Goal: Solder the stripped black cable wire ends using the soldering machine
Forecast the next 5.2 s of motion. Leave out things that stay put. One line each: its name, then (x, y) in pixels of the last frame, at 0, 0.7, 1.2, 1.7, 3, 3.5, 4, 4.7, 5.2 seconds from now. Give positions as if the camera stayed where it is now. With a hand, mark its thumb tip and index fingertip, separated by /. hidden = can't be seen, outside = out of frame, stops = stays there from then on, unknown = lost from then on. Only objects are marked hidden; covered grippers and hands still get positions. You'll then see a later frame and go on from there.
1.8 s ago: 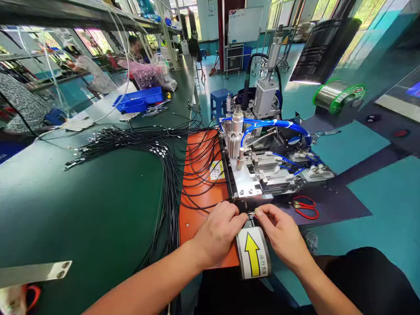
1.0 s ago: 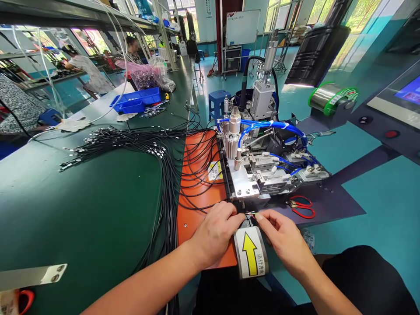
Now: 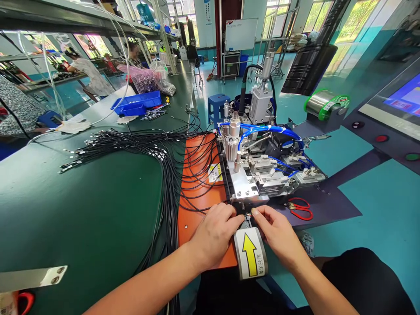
left hand: (240, 224)/(245, 220) (231, 222)/(234, 223) (215, 209)/(220, 209) (176, 224)/(170, 219) (247, 225)/(246, 229) (244, 224)/(242, 229) (244, 224)/(242, 229) (245, 225)/(243, 230) (244, 226)/(247, 225)
right hand: (254, 210)/(252, 221) (253, 209)/(252, 220) (270, 231)/(268, 243) (224, 289)/(226, 296) (265, 235)/(262, 224) (261, 237)/(255, 224) (259, 236)/(252, 229) (258, 217)/(253, 221) (255, 213)/(254, 223)

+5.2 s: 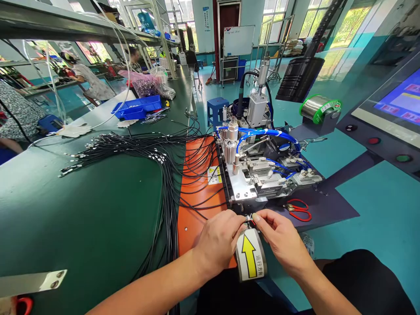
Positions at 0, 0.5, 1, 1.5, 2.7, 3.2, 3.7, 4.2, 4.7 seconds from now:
left hand: (243, 227)/(246, 226) (236, 227)/(245, 222) (238, 226)/(244, 222) (239, 226)/(244, 223) (238, 225)/(242, 225) (238, 225)/(242, 224) (239, 224)/(243, 224) (233, 223)/(237, 225) (231, 225)/(236, 225)
right hand: (254, 215)/(252, 225) (253, 212)/(250, 219) (253, 212)/(250, 219) (253, 211)/(250, 218) (251, 217)/(252, 230) (253, 214)/(253, 224) (255, 212)/(250, 216) (252, 211)/(251, 220) (260, 211)/(257, 217)

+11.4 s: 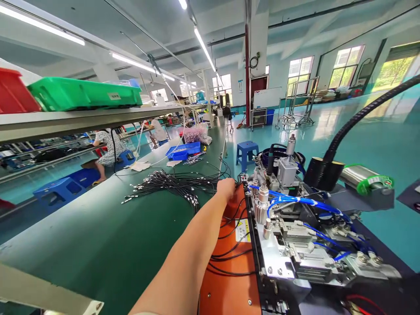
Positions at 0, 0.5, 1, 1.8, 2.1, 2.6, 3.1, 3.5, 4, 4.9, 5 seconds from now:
black cable with stripped end: hidden hidden hidden hidden hidden (215, 283) (231, 297) (221, 275) (224, 278) stops
bundle of black cables: (195, 208) (195, 208) (194, 239) (195, 244) (197, 246) (199, 247) (201, 232) stops
left hand: (241, 184)/(238, 179) (196, 283)/(189, 260) (194, 287)/(190, 289) outside/(198, 311) outside/(202, 311) outside/(205, 309) outside/(224, 304) outside outside outside outside

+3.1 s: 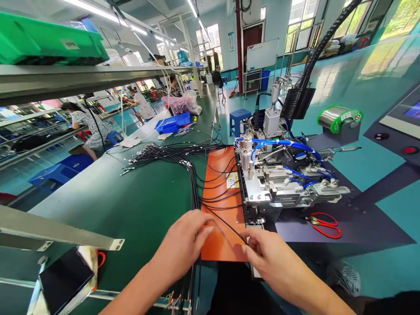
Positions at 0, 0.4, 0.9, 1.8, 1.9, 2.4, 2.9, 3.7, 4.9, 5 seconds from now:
black cable with stripped end: (220, 219) (213, 208) (215, 210) (215, 211) (215, 211) (214, 211) (215, 211) (215, 212) (211, 211) (211, 211)
left hand: (210, 230)/(215, 223) (260, 229)/(262, 229) (259, 229)/(259, 235) (258, 229)/(257, 234) (259, 230)/(257, 235) (259, 230)/(256, 236) (259, 228)/(257, 233) (259, 229)/(258, 233) (246, 222)/(257, 219) (246, 222)/(257, 219)
right hand: (246, 245)/(241, 250) (269, 232)/(268, 223) (280, 230)/(276, 228) (278, 233)/(271, 227) (277, 233)/(270, 229) (273, 232)/(270, 234) (277, 223)/(277, 230) (270, 220)/(267, 227) (266, 214)/(266, 221) (266, 214)/(265, 221)

